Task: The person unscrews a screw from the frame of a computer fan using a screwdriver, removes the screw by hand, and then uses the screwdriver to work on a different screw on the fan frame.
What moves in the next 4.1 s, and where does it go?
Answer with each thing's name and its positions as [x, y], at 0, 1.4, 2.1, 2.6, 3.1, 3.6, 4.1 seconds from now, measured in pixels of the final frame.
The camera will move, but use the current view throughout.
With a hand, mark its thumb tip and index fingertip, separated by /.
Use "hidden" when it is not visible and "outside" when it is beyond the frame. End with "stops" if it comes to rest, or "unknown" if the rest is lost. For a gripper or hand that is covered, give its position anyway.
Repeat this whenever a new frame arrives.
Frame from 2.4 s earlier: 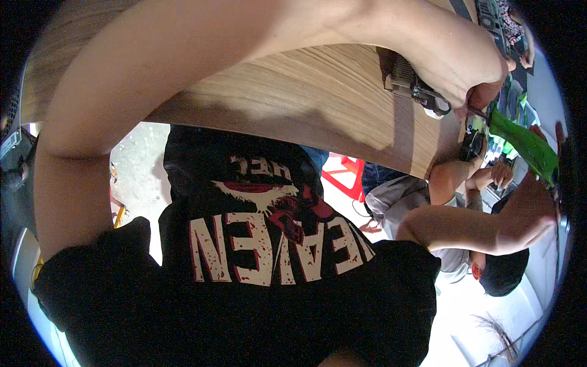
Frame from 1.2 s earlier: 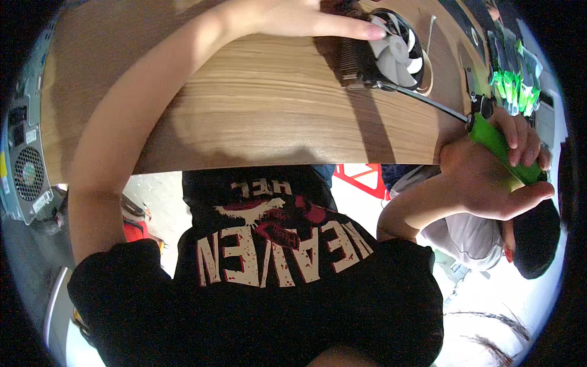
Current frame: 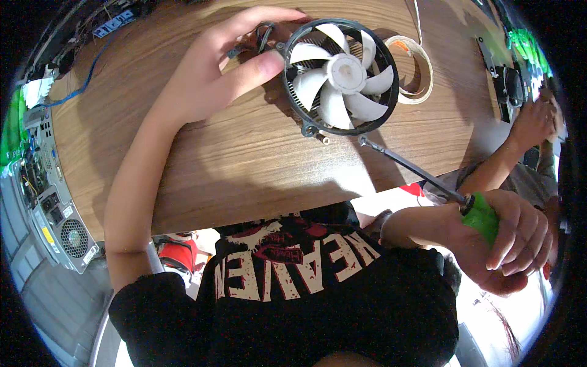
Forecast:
green-handled screwdriver: [475, 209] [470, 139] [470, 122] [483, 121] [483, 91] [472, 93] [463, 58]
computer fan with white blades and heatsink: [342, 77] [344, 63] [347, 60] [346, 57] [353, 58] [322, 24] [322, 24]
left hand: [268, 57]/[288, 19] [316, 83]/outside [342, 103]/[392, 9] [333, 95]/[386, 20] [343, 102]/[387, 20] [351, 101]/[407, 29] [433, 117]/[447, 42]
right hand: [513, 297]/[529, 277] [530, 201]/[524, 166] [548, 173]/[533, 149] unknown

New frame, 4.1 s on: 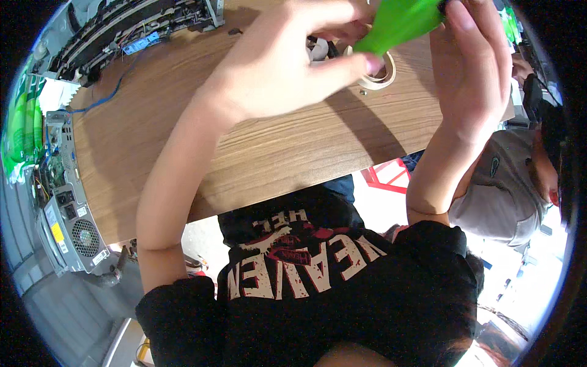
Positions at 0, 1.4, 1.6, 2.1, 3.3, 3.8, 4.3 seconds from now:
green-handled screwdriver: [385, 32] [431, 55] [425, 69] [431, 108] [419, 122] [419, 111] [415, 113]
left hand: [388, 91]/[388, 33] [328, 37]/[325, 28] [332, 35]/[328, 28] [358, 84]/[371, 75] [335, 94]/[345, 83] [365, 52]/[376, 50] [354, 53]/[359, 27]

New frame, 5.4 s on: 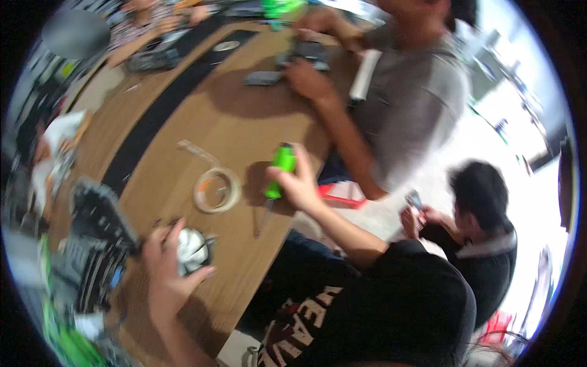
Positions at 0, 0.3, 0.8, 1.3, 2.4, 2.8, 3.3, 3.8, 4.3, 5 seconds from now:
green-handled screwdriver: [277, 183] [283, 180] [269, 174] [198, 238] [163, 286] [184, 260] [182, 264] [180, 261] [185, 263] [184, 258]
computer fan with white blades and heatsink: [188, 250] [184, 253] [177, 255] [178, 256] [178, 262] [178, 261] [153, 281] stops
left hand: [207, 277]/[181, 226] [204, 280]/[193, 227] [202, 271]/[181, 218] [201, 264]/[178, 220] [205, 265]/[179, 223] [209, 261]/[186, 219] [208, 262]/[199, 244] [200, 276]/[189, 251] [211, 262]/[193, 246] [210, 262]/[190, 245]
right hand: [268, 170]/[279, 151] [279, 163]/[284, 147] [271, 153]/[262, 132] [212, 173]/[179, 207] [138, 263]/[137, 285] [190, 258]/[200, 274] [146, 274]/[143, 253] [190, 287]/[165, 242] [215, 306]/[143, 236] [185, 285]/[156, 246]

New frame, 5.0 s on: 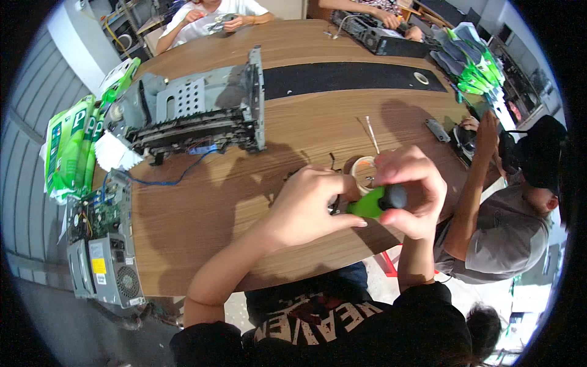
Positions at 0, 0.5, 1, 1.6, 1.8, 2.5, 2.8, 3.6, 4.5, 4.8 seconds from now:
green-handled screwdriver: [365, 206] [365, 199] [355, 209] [359, 187] [361, 194] [395, 190] [418, 160] [420, 181] [396, 180] [389, 184]
computer fan with white blades and heatsink: [328, 200] [328, 200] [328, 200] [328, 200] [328, 200] [328, 200] [328, 200] [318, 193] [318, 197] [316, 197]
left hand: [359, 224]/[354, 198] [356, 221]/[353, 193] [349, 226]/[347, 201] [363, 213]/[349, 186] [372, 221]/[365, 185] [341, 192]/[344, 169] [329, 168]/[333, 158] [310, 201]/[321, 164] [300, 222]/[331, 167] [297, 221]/[326, 169]
right hand: [379, 229]/[382, 181] [390, 214]/[381, 176] [374, 236]/[358, 182] [380, 203]/[389, 129] [377, 196]/[399, 132] [424, 191]/[444, 133] [439, 153]/[459, 134] [429, 179]/[454, 159] [430, 186]/[449, 150] [420, 187]/[441, 146]

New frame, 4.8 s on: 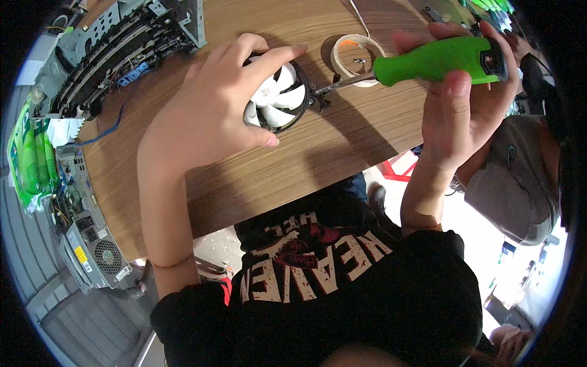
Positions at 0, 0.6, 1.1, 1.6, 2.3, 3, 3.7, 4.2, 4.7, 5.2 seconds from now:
green-handled screwdriver: [400, 68] [385, 70] [374, 70] [356, 81] [370, 72] [359, 92] [374, 99] [393, 68] [347, 70] [352, 57]
computer fan with white blades and heatsink: [271, 94] [272, 94] [270, 93] [272, 97] [291, 109] [278, 107] [272, 111] [282, 102] stops
left hand: [258, 133]/[288, 51] [260, 134]/[284, 48] [261, 133]/[285, 53] [269, 149]/[284, 71] [326, 118]/[328, 76] [330, 131]/[336, 53] [270, 141]/[291, 67] [298, 120]/[301, 55] [350, 104]/[345, 49] [377, 102]/[347, 60]
right hand: [458, 80]/[483, 26] [429, 70]/[461, 14] [450, 86]/outside [430, 68]/[333, 86] [323, 90]/[361, 2] [367, 115]/[369, 16] [482, 139]/[450, 10] [483, 54]/outside [327, 66]/outside unknown

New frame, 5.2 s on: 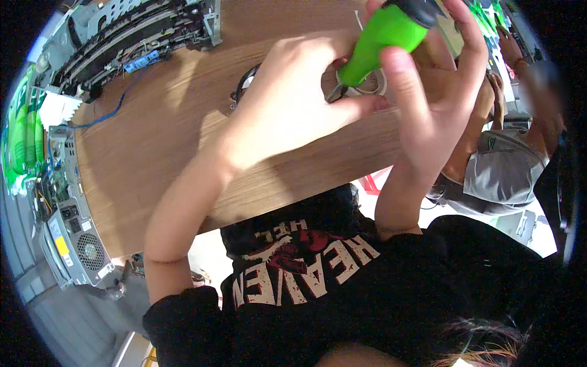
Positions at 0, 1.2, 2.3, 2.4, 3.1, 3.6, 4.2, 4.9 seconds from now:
green-handled screwdriver: [367, 57] [361, 126] [362, 115] [362, 114] [395, 81] [414, 124] [408, 132] [407, 136]
computer fan with white blades and heatsink: [252, 87] [252, 87] [271, 106] [271, 106] [283, 100] [287, 96] stops
small metal screw: [323, 106] [323, 106] [329, 115] [330, 113] [370, 77] [359, 79] stops
left hand: [381, 97]/[358, 63] [303, 55]/[301, 44] [299, 76]/[280, 64] [299, 76]/[279, 65] [279, 123]/[299, 65] [293, 122]/[315, 42] [273, 130]/[310, 60] [295, 127]/[284, 60]
right hand: [357, 45]/outside [334, 122]/[336, 112] [331, 113]/[336, 102] [331, 112]/[336, 102] [373, 81]/[375, 73] [384, 114]/[386, 102] [378, 121]/[382, 110] [374, 128]/[380, 115]

